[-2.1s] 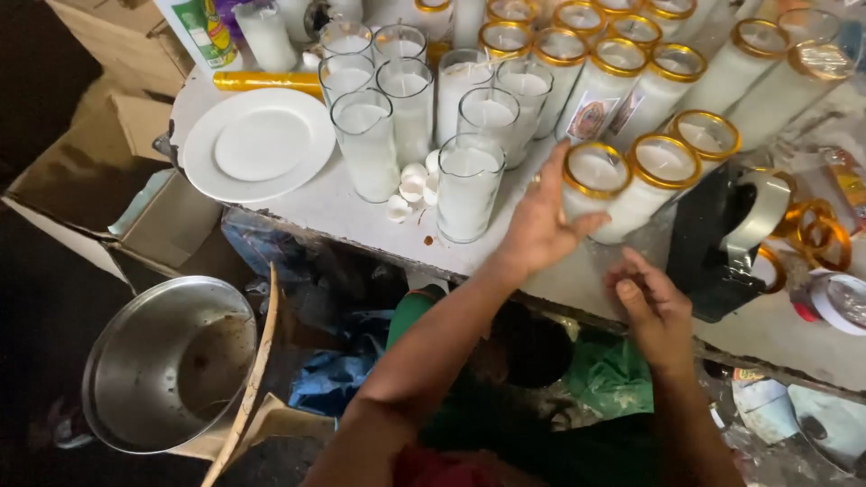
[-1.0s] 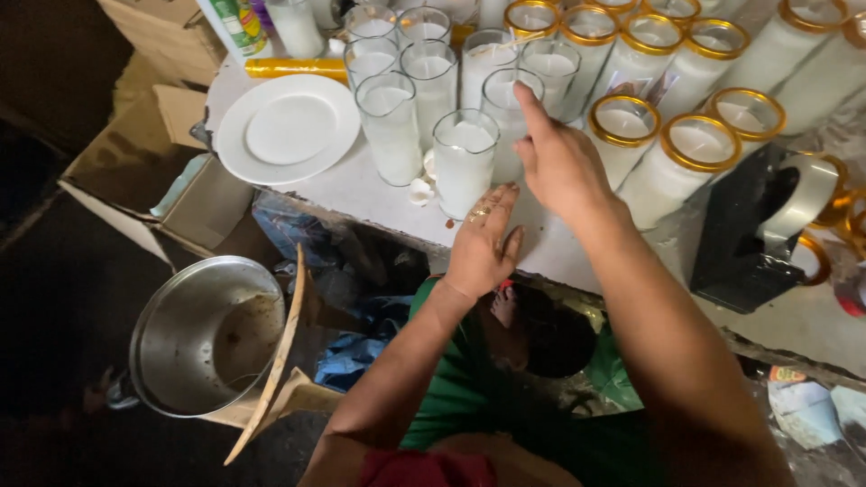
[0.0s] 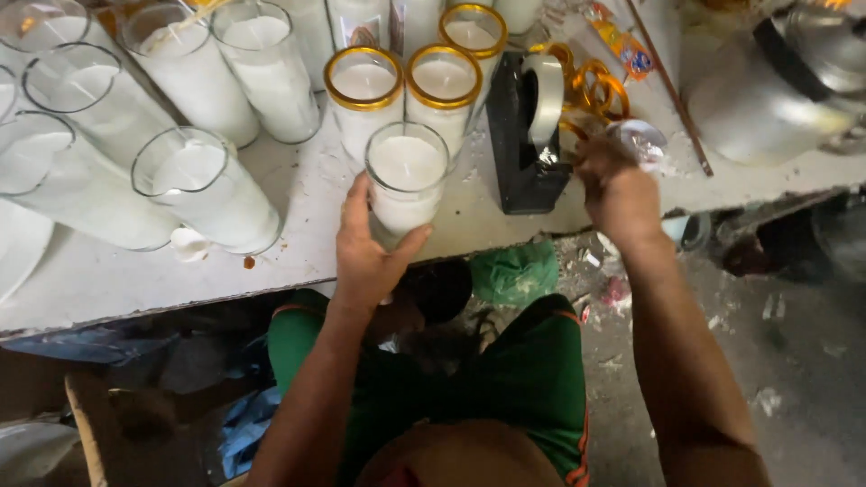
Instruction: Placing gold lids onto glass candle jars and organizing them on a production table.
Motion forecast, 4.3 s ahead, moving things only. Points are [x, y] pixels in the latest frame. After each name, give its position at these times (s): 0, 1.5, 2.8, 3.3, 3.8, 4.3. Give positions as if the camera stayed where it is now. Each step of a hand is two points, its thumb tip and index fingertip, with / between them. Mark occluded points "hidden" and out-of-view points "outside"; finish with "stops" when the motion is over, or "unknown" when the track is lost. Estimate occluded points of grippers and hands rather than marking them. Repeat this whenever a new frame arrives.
white glass candle jar: [406, 183] [407, 239] [405, 244] [396, 257] [399, 275] [426, 225]
gold ring lid: hidden [393, 256] [402, 246] [450, 220] hidden hidden
left hand: [422, 233]/[362, 174] [400, 297]/[342, 245] [402, 313]/[354, 271] [403, 308]/[362, 269] [420, 317]/[379, 254] [434, 275]/[403, 217]
right hand: [575, 171]/[575, 174] [397, 291]/[422, 236] [410, 272]/[426, 260] [452, 257]/[488, 204] unknown

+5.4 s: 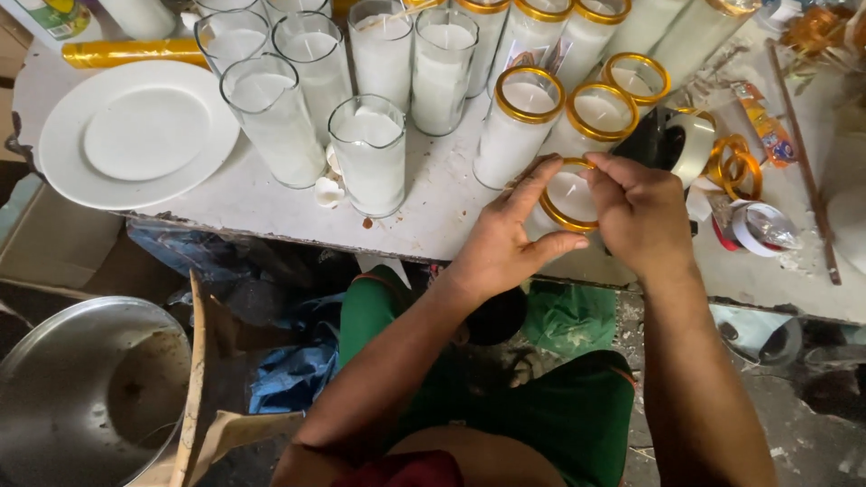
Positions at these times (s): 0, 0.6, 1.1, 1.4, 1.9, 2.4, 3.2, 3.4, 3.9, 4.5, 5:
white glass candle jar: [564, 207] [566, 210] [566, 210] [566, 210] [566, 210] [566, 210] [584, 208] [582, 211] [563, 222] [552, 225] [546, 211]
gold ring lid: [574, 195] [579, 189] [579, 189] [579, 189] [579, 189] [579, 189] [591, 192] [588, 197] [568, 212] [558, 213] [553, 197]
strip of clear tape: hidden hidden [710, 308] [669, 315] [681, 320] [588, 242] [636, 237] [632, 200] hidden hidden hidden
left hand: [586, 245]/[559, 160] [651, 309]/[632, 254] [666, 239]/[689, 261] [681, 242]/[685, 254] [662, 288]/[667, 287] [525, 206]/[530, 206] [615, 235]/[574, 156] [603, 253]/[587, 156] [573, 260]/[593, 169] [574, 297]/[601, 169] [567, 259]/[546, 153]
right hand: [593, 169]/[587, 156] [721, 214]/[734, 197] [719, 372]/[767, 384] [651, 389]/[683, 383] [699, 369]/[716, 353] [658, 297]/[682, 284] [677, 246]/[694, 254] [629, 202]/[635, 186] [608, 250]/[621, 233] [573, 229]/[606, 180] [605, 207]/[606, 171]

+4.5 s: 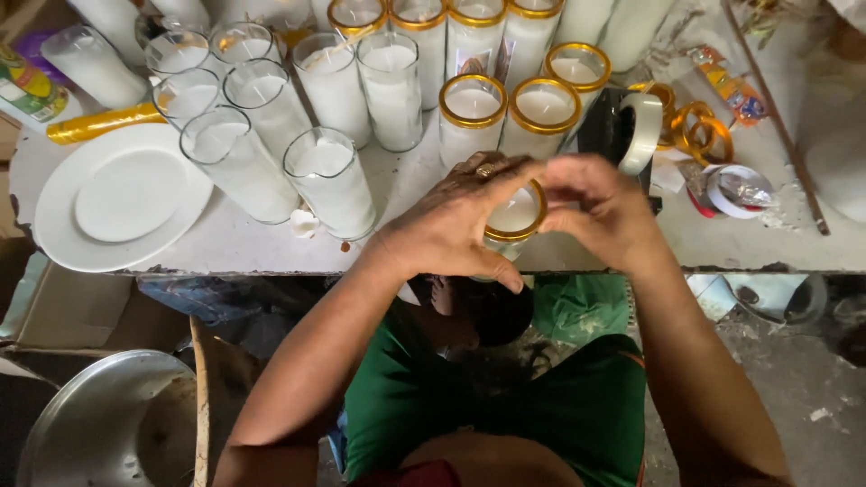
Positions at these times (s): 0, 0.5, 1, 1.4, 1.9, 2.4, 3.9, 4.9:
white glass candle jar: [510, 219] [503, 206] [501, 211] [501, 211] [501, 211] [501, 211] [516, 210] [491, 240]
gold ring lid: [513, 207] [506, 193] [506, 193] [506, 193] [506, 193] [506, 193] [519, 198] [495, 225]
strip of clear tape: hidden hidden hidden [654, 190] [644, 298] [638, 294] [561, 212] hidden
left hand: [528, 288]/[537, 161] [524, 251]/[486, 153] [530, 254]/[476, 174] [659, 276]/[656, 249] [643, 221]/[645, 230] [595, 264]/[601, 265] [543, 246]/[498, 159] [499, 278]/[505, 181]
right hand: [529, 221]/[551, 169] [552, 195]/[550, 160] [607, 217]/[630, 172] [661, 192]/[694, 181] [633, 382]/[661, 370] [668, 342]/[690, 343] [570, 214]/[572, 187] [524, 240]/[539, 189]

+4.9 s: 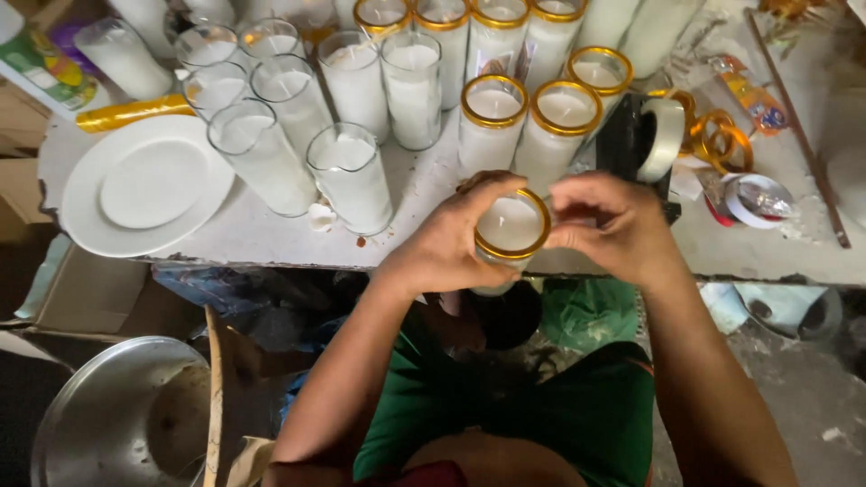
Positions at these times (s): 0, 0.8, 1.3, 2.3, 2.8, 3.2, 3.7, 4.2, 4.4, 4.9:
white glass candle jar: [507, 238] [502, 170] [506, 145] stops
gold ring lid: [511, 223] [508, 145] [513, 115] stops
white glass candle jar: [413, 91] [413, 91] [410, 70] [435, 190] [467, 214] [491, 253] [491, 270] [493, 255] [507, 249] [500, 252]
gold ring lid: hidden hidden hidden hidden hidden [564, 234] [520, 238] [535, 226] [494, 267] [556, 203]
left hand: [514, 276]/[523, 180] [503, 222]/[466, 158] [440, 142]/[417, 70] [477, 226]/[409, 162] [475, 272]/[429, 208] [488, 299]/[455, 250] [502, 327]/[453, 246] [496, 311]/[448, 251] [498, 314]/[456, 252] [487, 308]/[454, 251]
right hand: [539, 240]/[556, 190] [538, 232]/[537, 208] [548, 207]/[553, 192] [719, 166]/[742, 153] [719, 186]/[755, 190] [597, 258]/[614, 209] [542, 250]/[560, 214] [517, 263]/[575, 209] [495, 302]/[531, 235] [564, 237]/[573, 214]

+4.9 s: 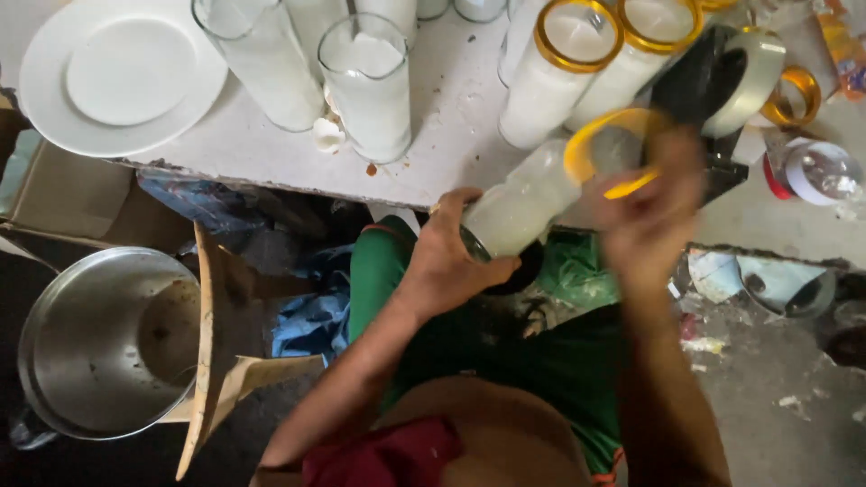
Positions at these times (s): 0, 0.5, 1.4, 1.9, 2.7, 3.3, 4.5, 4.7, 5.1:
white glass candle jar: [525, 203] [527, 207] [524, 198] [522, 199] [537, 194] [535, 191] [550, 189] [538, 200] [527, 193]
gold ring lid: [616, 153] [575, 185] [655, 136] [523, 206] [666, 146] [635, 150] [497, 200] [598, 148] [573, 188]
left hand: [511, 265]/[480, 197] [514, 264]/[476, 200] [509, 253]/[477, 200] [509, 256]/[472, 201] [523, 253]/[482, 190] [526, 253]/[488, 185] [519, 239]/[487, 178] [521, 242]/[478, 175] [521, 239]/[479, 172]
right hand: [618, 195]/[634, 169] [560, 223]/[639, 160] [598, 210]/[633, 169] [532, 233]/[547, 215] [589, 192]/[682, 142] [634, 204]/[669, 158] [533, 227]/[521, 188] [572, 184]/[627, 138] [570, 223]/[643, 166]

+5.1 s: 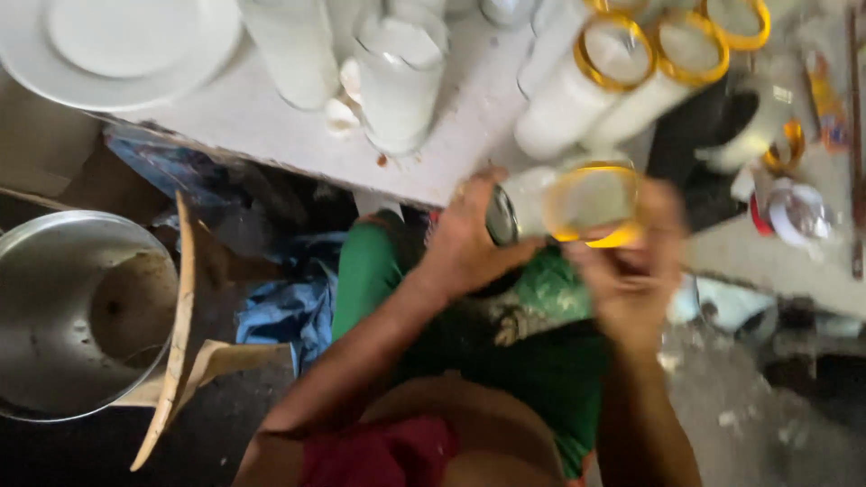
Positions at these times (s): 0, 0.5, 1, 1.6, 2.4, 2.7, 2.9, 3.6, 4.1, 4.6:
white glass candle jar: [548, 206] [551, 212] [536, 231] [567, 220] [660, 177] [677, 192] [677, 182] [688, 187] [685, 195] [677, 194]
gold ring lid: [595, 206] [700, 184] [568, 215] [606, 183] [776, 175] [806, 154] [860, 121] [707, 183] [756, 165] [793, 187]
left hand: [535, 250]/[502, 179] [527, 261]/[508, 200] [527, 259]/[506, 208] [526, 259]/[520, 214] [672, 228]/[653, 109] [679, 235]/[669, 120] [680, 239]/[670, 125] [697, 246]/[669, 116] [688, 250]/[669, 114] [679, 247]/[661, 118]
right hand: [588, 239]/[668, 192] [646, 217]/[742, 194] [593, 237]/[654, 185] [614, 216]/[698, 158] [757, 218]/outside [785, 182]/outside [795, 166]/outside [708, 225]/[793, 140] [736, 211]/[843, 124] [740, 225]/[865, 166]

